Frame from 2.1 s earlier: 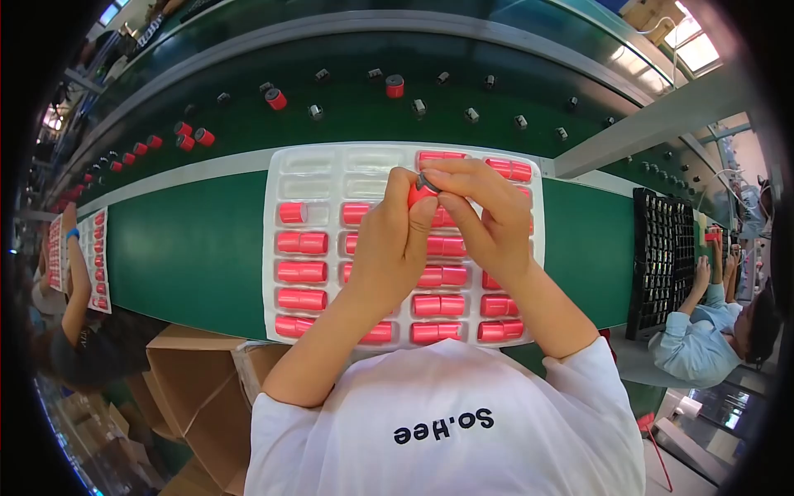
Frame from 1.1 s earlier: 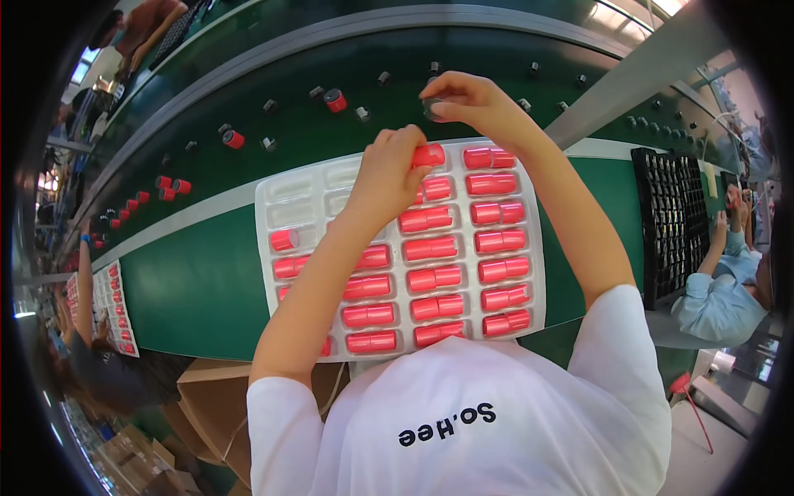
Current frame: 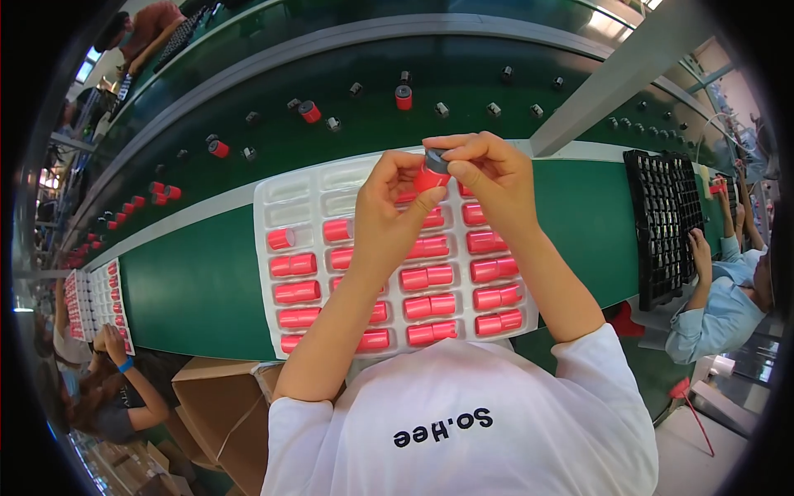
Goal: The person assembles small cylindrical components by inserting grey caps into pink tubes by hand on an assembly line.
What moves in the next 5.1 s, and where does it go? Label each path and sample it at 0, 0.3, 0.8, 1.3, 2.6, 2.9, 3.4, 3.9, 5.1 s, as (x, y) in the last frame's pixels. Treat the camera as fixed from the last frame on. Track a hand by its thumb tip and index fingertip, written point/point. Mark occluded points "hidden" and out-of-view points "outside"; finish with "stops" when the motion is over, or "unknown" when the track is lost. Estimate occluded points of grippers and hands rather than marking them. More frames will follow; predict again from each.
pink tube: (431, 179) (424, 184) (425, 181) (424, 182) (297, 116) stops
pink tube: hidden hidden hidden hidden (438, 176) (432, 180) (435, 192) hidden (331, 113)
grey cap: (438, 159) (433, 164) (438, 163) (435, 167) (293, 110) stops
grey cap: hidden hidden hidden hidden (431, 137) (435, 152) (435, 171) hidden (329, 105)
left hand: (443, 188)/(422, 164) (443, 198)/(423, 174) (443, 200)/(427, 177) (447, 198)/(430, 173) (421, 166)/(435, 154) (409, 168)/(424, 163) (415, 174)/(420, 172) (406, 182)/(400, 157) (382, 152)/(402, 144)
right hand: (449, 165)/(446, 156) (441, 180)/(443, 172) (453, 179)/(456, 175) (445, 190)/(450, 178) (442, 141)/(453, 135) (445, 160)/(453, 154) (441, 187)/(444, 171) (405, 102)/(405, 88) (432, 157)/(427, 143)

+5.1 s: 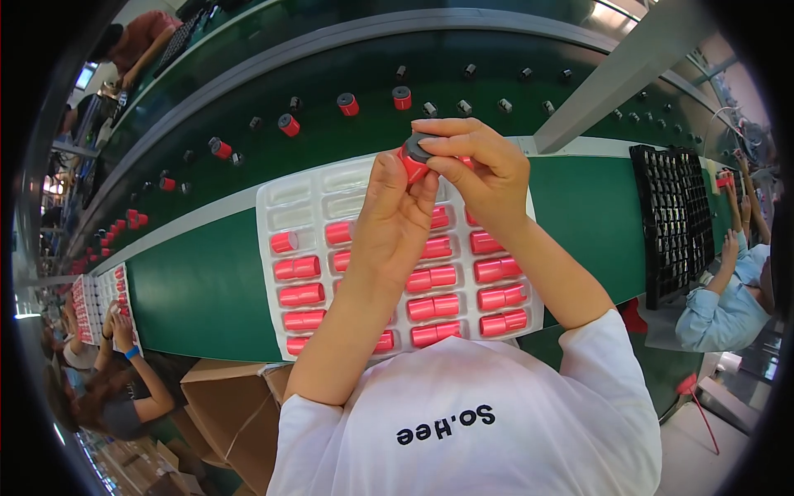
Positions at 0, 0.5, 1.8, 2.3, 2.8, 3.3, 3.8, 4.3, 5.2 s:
pink tube: (412, 165) (417, 147) (371, 103) stops
pink tube: hidden hidden (424, 193) (406, 190) (365, 134) (251, 165) stops
pink tube: hidden hidden hidden hidden (405, 195) (408, 179) (418, 189) (421, 193) (381, 136)
grey cap: (421, 146) (423, 132) (369, 95) stops
grey cap: hidden hidden (424, 172) (414, 177) (363, 126) (240, 166) stops
grey cap: hidden hidden (416, 112) (416, 112) (424, 125) (434, 140) (419, 164) (424, 172) (378, 120)
left hand: (379, 155)/(400, 146) (424, 167)/(407, 157) (434, 196)/(416, 171) (428, 195)/(413, 172) (367, 141)/(358, 124) (411, 177)/(404, 178) (381, 154)/(425, 173) (389, 165)/(432, 182) (444, 232)/(442, 204)
right hand: (430, 158)/(425, 145) (431, 140)/(432, 120) (430, 183)/(423, 171) (431, 189)/(427, 172) (396, 121)/(405, 113) (437, 138)/(432, 128) (430, 172)/(426, 151) (434, 182)/(425, 171) (434, 84)/(435, 75)

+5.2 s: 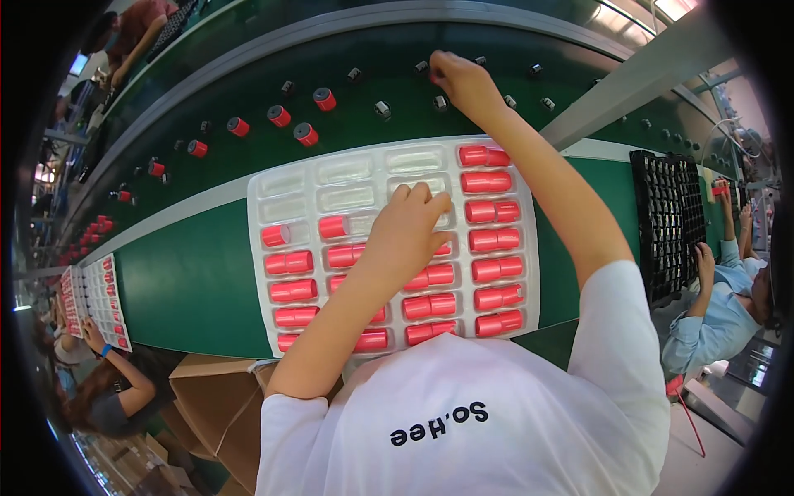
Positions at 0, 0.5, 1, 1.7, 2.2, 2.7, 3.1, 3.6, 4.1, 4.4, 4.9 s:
pink tube: (383, 128) (357, 89) stops
pink tube: hidden (407, 201) (400, 186) (407, 187) (413, 180) (408, 152) (403, 128) (397, 93) stops
pink tube: (434, 242) (434, 242) (434, 242) (434, 242) (434, 242) (417, 227) (401, 212) (395, 201) (401, 210) (400, 205) (392, 175)
grey cap: (382, 111) (355, 81) stops
grey cap: (440, 103) (418, 102) (445, 180) (410, 182) (412, 158) (409, 131) (407, 111) (405, 87) stops
grey cap: hidden hidden hidden hidden (409, 102) (409, 102) (391, 112) (393, 176) (404, 193) (406, 189) (395, 159)
left hand: (441, 229)/(439, 200) (408, 217)/(406, 190) (364, 172)/(390, 160) (385, 184)/(397, 171) (398, 162)/(404, 166) (442, 258)/(444, 237) (407, 218)/(403, 196) (407, 199)/(393, 173) (420, 214)/(402, 187) (424, 205)/(405, 182) (417, 263)/(421, 241)
right hand: (435, 77)/(436, 67) (413, 113)/(413, 104) (423, 175)/(429, 161) (429, 195)/(424, 174) (421, 176)/(420, 160) (416, 79)/(421, 70) (390, 114)/(387, 102) (406, 189)/(395, 172) (422, 201)/(417, 190) (424, 194)/(421, 184) (392, 94)/(399, 83)

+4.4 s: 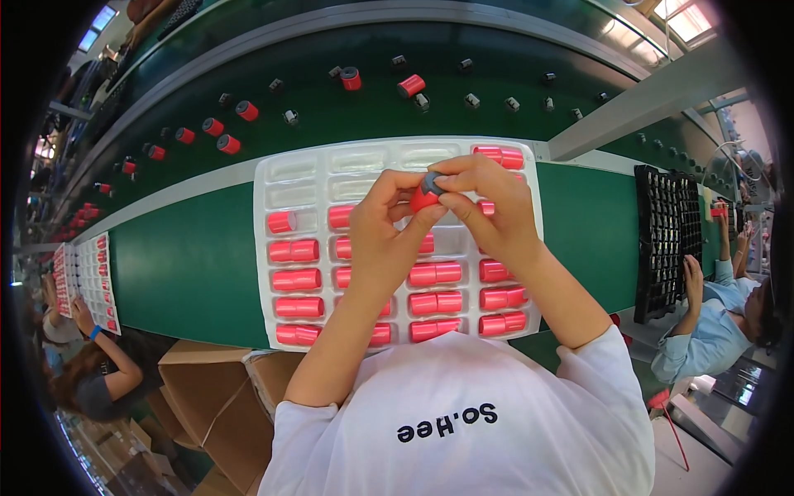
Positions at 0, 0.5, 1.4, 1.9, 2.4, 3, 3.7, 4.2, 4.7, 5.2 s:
pink tube: (424, 198) (360, 171) (237, 129) stops
pink tube: (425, 247) (426, 252) (404, 190) (418, 187) (427, 195) (439, 146) (453, 87) stops
pink tube: (448, 272) (448, 272) (448, 272) (448, 272) (448, 272) (445, 250) (440, 219) (424, 232) (428, 233) (424, 189)
grey cap: (434, 182) (360, 156) (231, 125) stops
grey cap: hidden hidden (427, 156) (443, 161) (445, 176) (384, 136) (310, 95) stops
grey cap: hidden hidden hidden hidden (462, 99) (462, 99) (461, 154) (428, 202) (431, 211) (427, 171)
left hand: (443, 203)/(424, 178) (426, 261)/(432, 239) (381, 184)/(399, 157) (414, 195)/(401, 160) (431, 207)/(404, 175) (449, 281)/(456, 257) (447, 237)/(438, 204) (388, 206)/(430, 188) (391, 198)/(428, 196) (423, 287)/(431, 273)
right hand: (444, 191)/(443, 181) (413, 90)/(421, 80) (440, 164)/(435, 140) (450, 177)/(443, 158) (450, 197)/(449, 177) (451, 83)/(451, 70) (467, 162)/(464, 143) (444, 203)/(433, 192) (438, 229)/(434, 211) (479, 82)/(487, 76)

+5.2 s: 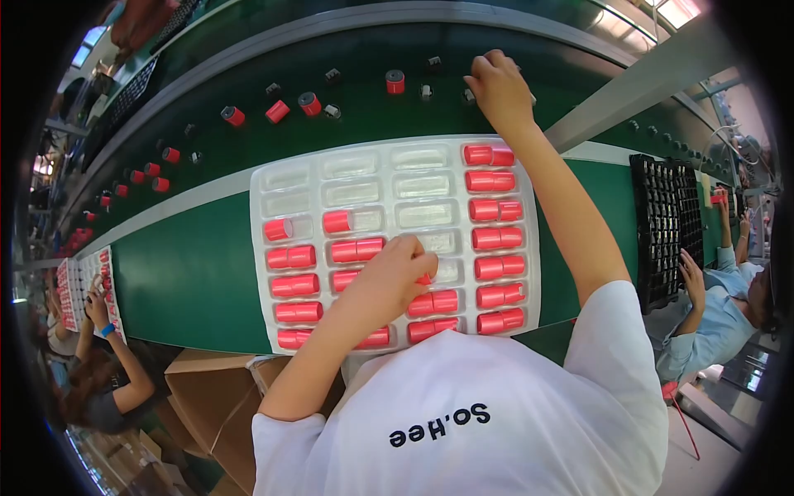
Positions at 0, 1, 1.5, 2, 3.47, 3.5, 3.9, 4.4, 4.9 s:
pink tube: (390, 185) (342, 100) stops
pink tube: (423, 277) (396, 208) (424, 111) hidden (310, 119) stops
pink tube: (444, 300) (444, 300) (444, 300) hidden (374, 221) (376, 221) (386, 239) (395, 278) (405, 214)
grey cap: (394, 172) (339, 93) stops
grey cap: hidden (401, 200) (421, 97) (316, 106) stops
grey cap: (426, 92) (426, 92) (426, 92) hidden (417, 206) (416, 206) (420, 217) (423, 234) (425, 182)
left hand: (421, 286)/(427, 272) (370, 200)/(379, 185) (433, 240)/(421, 210) (445, 309)/(450, 289) (366, 218)/(363, 185) (368, 218)/(364, 186) (376, 237)/(368, 204) (387, 256)/(374, 225) (397, 208)/(377, 185)
right hand: (469, 79)/(477, 73) (416, 204)/(419, 187) (426, 114)/(428, 101) (368, 99)/(379, 85) (424, 227)/(424, 191) (424, 226)/(424, 189) (425, 234)/(425, 201) (435, 247)/(429, 220) (423, 191)/(426, 162)

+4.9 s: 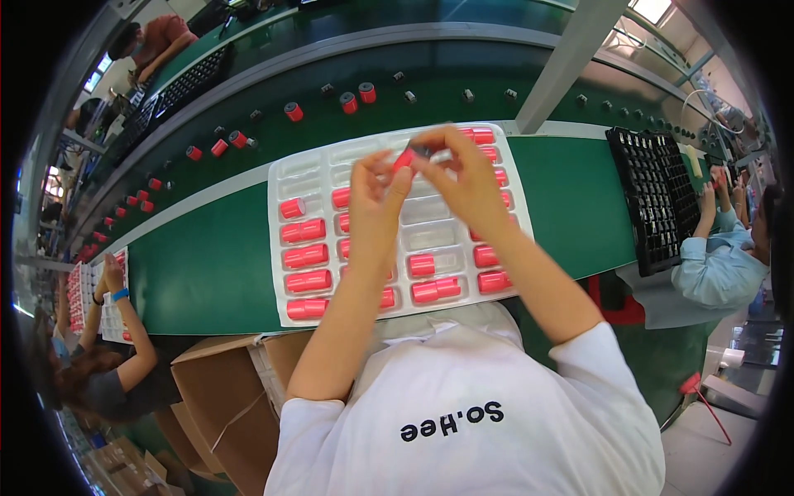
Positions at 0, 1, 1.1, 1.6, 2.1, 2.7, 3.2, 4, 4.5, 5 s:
pink tube: (404, 161) (423, 77) stops
pink tube: (341, 197) (349, 159) (363, 152) (380, 141) (395, 132) (396, 104) (398, 73) stops
pink tube: (381, 208) (381, 208) (381, 208) hidden hidden (392, 229) (392, 181) (413, 198) (410, 190) hidden
grey cap: hidden (381, 108) (383, 105) (393, 114) (401, 115) (399, 91) (397, 65) stops
grey cap: hidden hidden hidden (438, 82) (438, 82) (417, 105) (400, 126) (408, 168) (404, 163) hidden
left hand: (399, 172)/(382, 157) (332, 162)/(336, 153) (342, 158)/(351, 145) (388, 155)/(363, 146) (401, 167)/(380, 146) (389, 239)/(389, 213) (388, 175)/(396, 159) (389, 176)/(403, 168) (390, 171)/(401, 166) (387, 263)/(384, 243)
right hand: (420, 158)/(421, 132) (383, 116)/(378, 109) (389, 118)/(384, 107) (398, 140)/(401, 132) (411, 125)/(416, 114) (422, 104)/(420, 97) (408, 129)/(418, 118) (419, 175)/(417, 165) (413, 180)/(413, 168) (431, 91)/(437, 83)

